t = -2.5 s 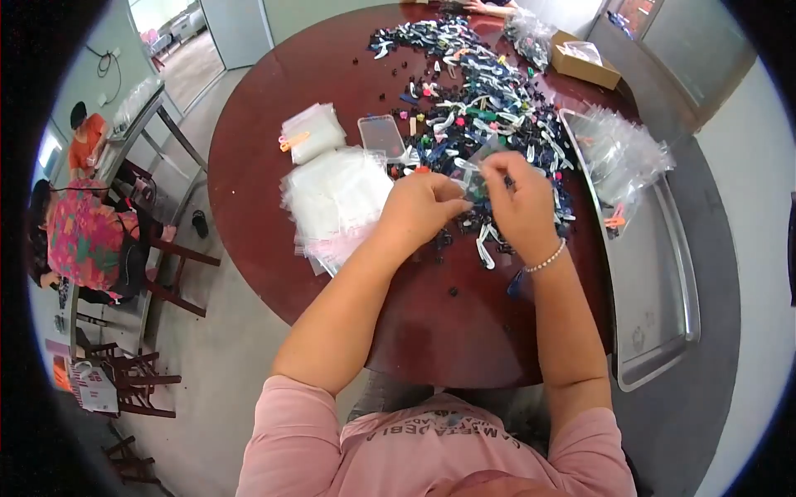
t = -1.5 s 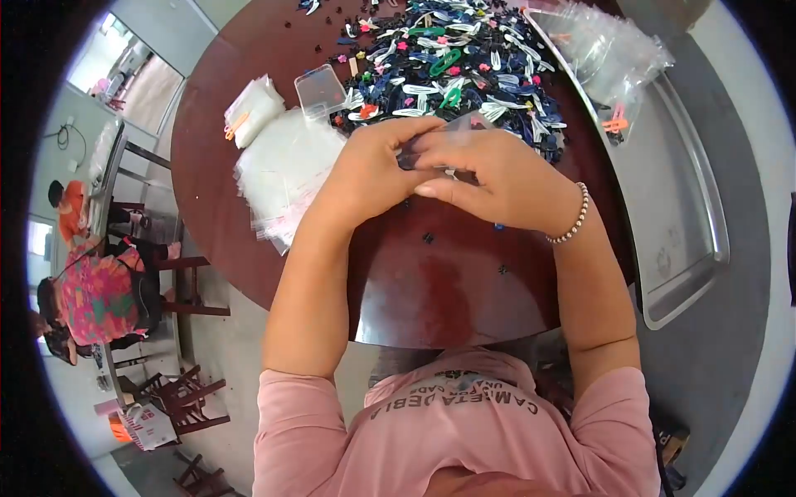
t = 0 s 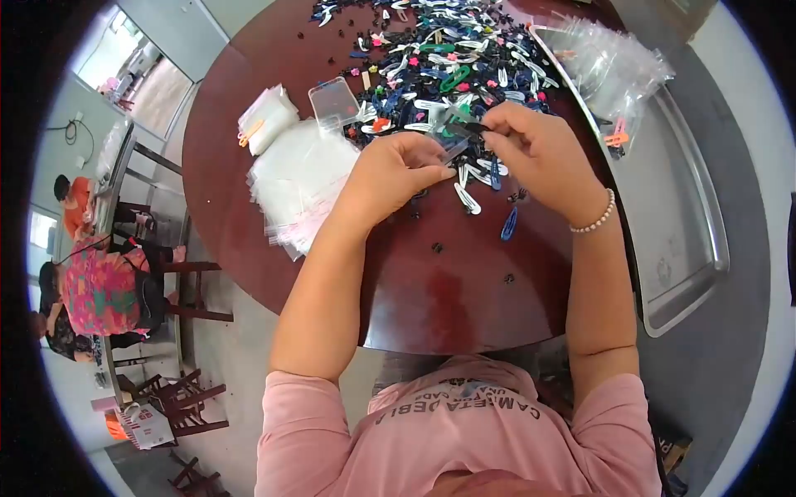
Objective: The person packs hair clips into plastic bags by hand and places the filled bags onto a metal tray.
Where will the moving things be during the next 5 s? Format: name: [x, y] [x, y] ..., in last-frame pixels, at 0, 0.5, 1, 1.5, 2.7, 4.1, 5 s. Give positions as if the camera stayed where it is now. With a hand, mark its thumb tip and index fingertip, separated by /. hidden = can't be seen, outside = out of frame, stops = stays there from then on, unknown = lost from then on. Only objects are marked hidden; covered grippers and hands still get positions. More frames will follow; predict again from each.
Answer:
small clear plastic bag: [445, 134] [403, 114] [397, 105] [414, 109] [398, 110] [438, 126] [633, 129]
left hand: [446, 175]/[442, 158] [432, 140]/[426, 131] [425, 131]/[418, 125] [432, 141]/[422, 132] [420, 128]/[419, 125] [440, 139]/[464, 147] [462, 158]/[465, 158]
right hand: [490, 140]/[487, 132] [482, 138]/[479, 120] [447, 186]/[434, 173] [469, 150]/[461, 131] [441, 214]/[437, 204] [467, 127]/[460, 124] [656, 125]/[650, 131]

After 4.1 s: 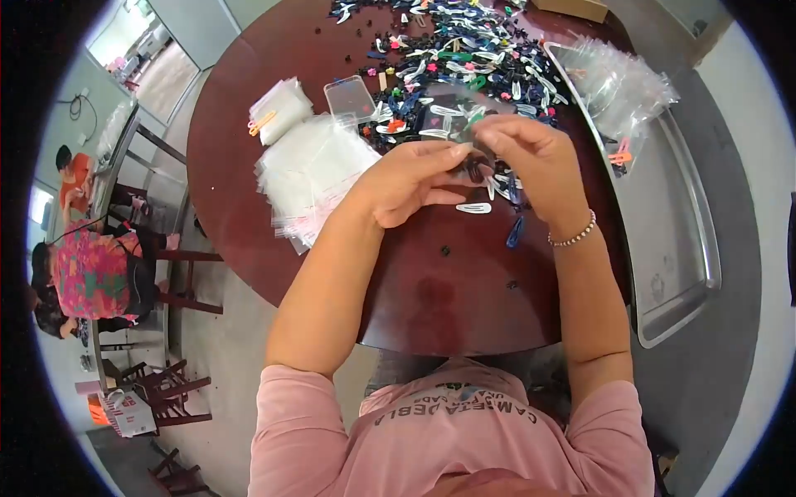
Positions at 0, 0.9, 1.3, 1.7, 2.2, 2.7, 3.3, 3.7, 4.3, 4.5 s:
small clear plastic bag: [460, 132] [638, 150] [635, 153] [631, 154] [627, 156] hidden hidden hidden hidden hidden
bunch of filled clear bags: [626, 114] [626, 114] [626, 114] [626, 114] [626, 114] [626, 114] [629, 115] [651, 115] [666, 114] [669, 114]
left hand: [462, 145]/[482, 155] [480, 165]/[481, 165] [475, 165]/[475, 163] [479, 173]/[479, 169] [481, 174]/[479, 170] [483, 181]/[482, 172] [481, 188]/[481, 177] [481, 192]/[482, 178] [478, 192]/[485, 173] [482, 191]/[486, 172]
right hand: [489, 136]/[482, 132] [660, 147]/[654, 152] [644, 153]/[639, 159] [641, 152]/[637, 156] [639, 161]/[663, 148] [620, 163]/[623, 132] [613, 158]/[612, 138] [640, 151]/[639, 133] [654, 137]/[652, 121] [656, 137]/[656, 121]

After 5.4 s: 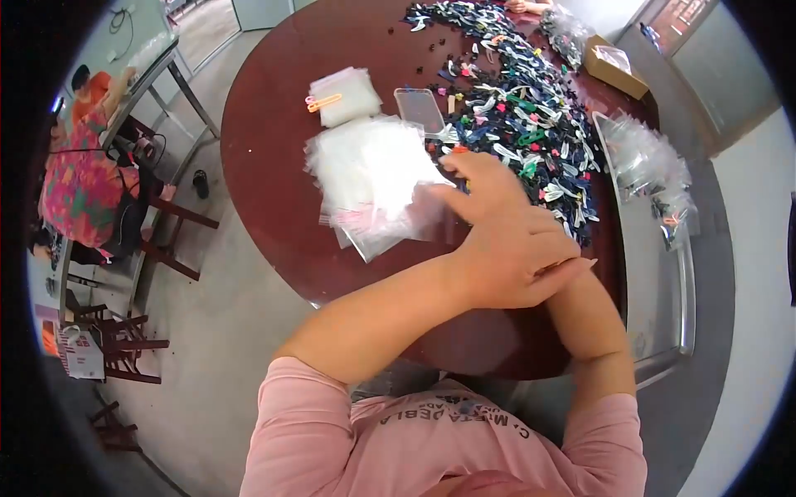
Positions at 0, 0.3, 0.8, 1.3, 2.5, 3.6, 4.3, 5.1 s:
small clear plastic bag: hidden [411, 210] [476, 207] [546, 205] [543, 226] [552, 216] [552, 206] [521, 166]
left hand: [577, 262]/[572, 256] [572, 251]/[557, 249] [538, 213]/[529, 196] [530, 196]/[528, 203] [530, 196]/[524, 212] [524, 260]/[545, 209] [538, 247]/[550, 220] [520, 202]/[517, 188]
right hand: [440, 192]/[448, 164] [412, 193]/[419, 176] [531, 211]/[526, 200] [568, 204]/[573, 180] [567, 250]/[563, 220] [522, 254]/[521, 238] [531, 243]/[534, 230] [571, 119]/[587, 119]

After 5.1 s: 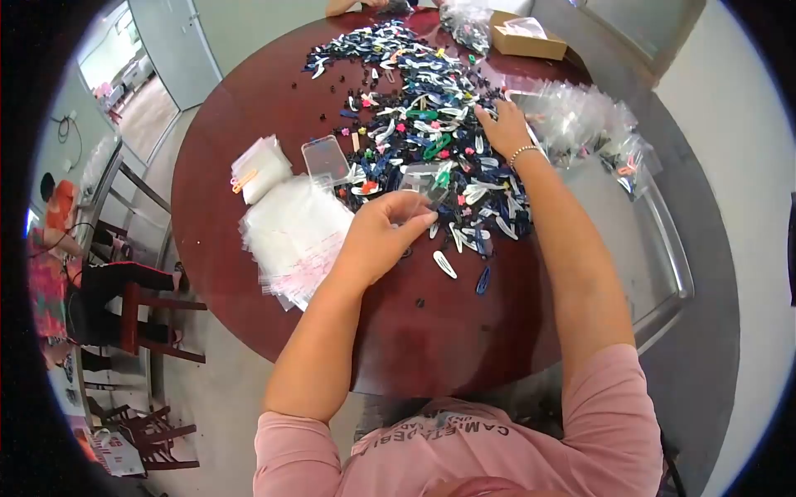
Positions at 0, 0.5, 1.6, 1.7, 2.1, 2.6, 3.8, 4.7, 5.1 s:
small clear plastic bag: [419, 184] [396, 169] [389, 169] [388, 166] [378, 159] [383, 165] [459, 213] [410, 187] [413, 186]
blue snap hair clip: [483, 280] [483, 280] [483, 280] [483, 280] [483, 280] [483, 280] [483, 280] [483, 280] [450, 268]
left hand: [428, 220]/[424, 205] [415, 202]/[411, 195] [406, 200]/[402, 195] [403, 197]/[399, 192] [395, 193]/[390, 186] [398, 195]/[392, 188] [471, 259]/[474, 242] [433, 217]/[432, 209] [432, 217]/[433, 208]
right hand: [476, 110]/[496, 103] [473, 126]/[486, 117] [420, 277]/[411, 246] [422, 254]/[414, 225] [421, 252]/[423, 231] [373, 347]/[361, 333] [497, 180]/[490, 179] [474, 246]/[470, 241] [465, 265]/[461, 260]

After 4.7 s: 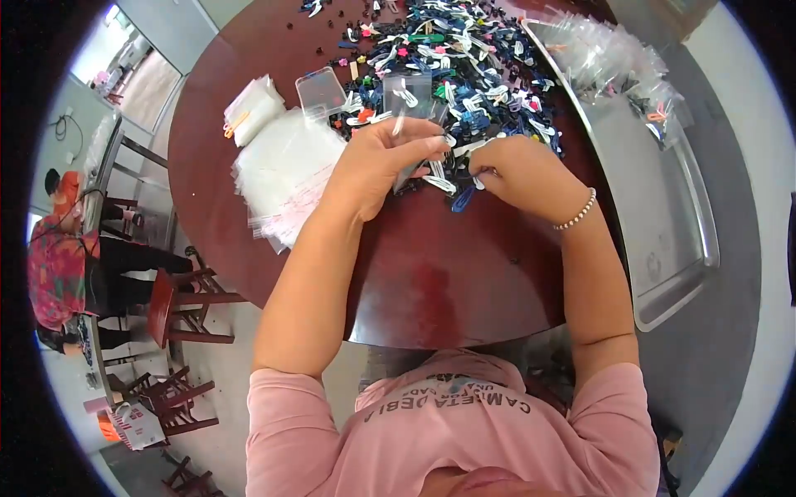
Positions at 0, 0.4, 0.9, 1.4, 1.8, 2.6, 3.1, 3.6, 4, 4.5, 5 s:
small clear plastic bag: [408, 107] [411, 106] [428, 114] [447, 125] [455, 144] [602, 51] [657, 102] [667, 126] [671, 126] [669, 123] hidden
blue snap hair clip: [463, 199] [459, 202] [473, 129] [479, 112] [456, 178] hidden hidden hidden hidden hidden hidden
left hand: [435, 139]/[435, 132] [434, 140]/[437, 132] [451, 159]/[453, 146] [454, 170]/[458, 153] [457, 200]/[473, 167] [460, 169]/[464, 156] [457, 169]/[462, 154] [462, 190]/[469, 164] [456, 188]/[463, 163] [464, 182]/[468, 160] [476, 196]/[475, 184]
right hand: [486, 177]/[481, 171] [475, 198]/[471, 191] [482, 147]/[482, 137] [488, 129]/[486, 116] [485, 129]/[482, 114] [619, 40]/[616, 40] [664, 92]/[661, 94] [671, 136]/[669, 142] [679, 133]/[678, 133] [690, 119]/[696, 119] [374, 157]/[368, 140]

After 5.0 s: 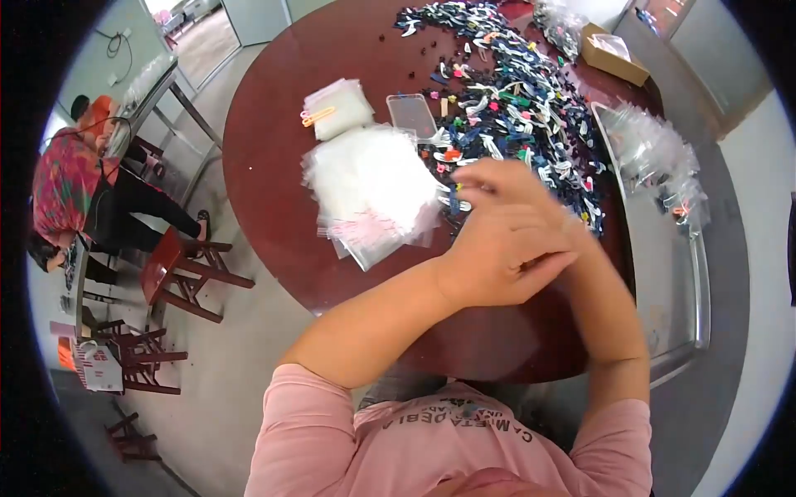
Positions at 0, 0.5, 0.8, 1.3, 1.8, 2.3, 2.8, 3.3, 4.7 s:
small clear plastic bag: hidden [388, 208] [438, 210] [533, 218] [529, 195] [534, 192] [536, 190] [531, 203] [544, 209]
left hand: [559, 259]/[564, 251] [554, 234]/[553, 229] [535, 200]/[537, 179] [540, 231]/[535, 214] [511, 175]/[507, 190] [526, 181]/[525, 189] [520, 192]/[515, 198] [521, 192]/[512, 202] [528, 219]/[529, 181]
right hand: [464, 199]/[460, 181] [398, 196]/[399, 187] [454, 205]/[443, 189] [549, 209]/[543, 212] [568, 195]/[558, 187] [570, 190]/[563, 191] [584, 187]/[573, 184] [569, 226]/[562, 202] [524, 248]/[513, 231]

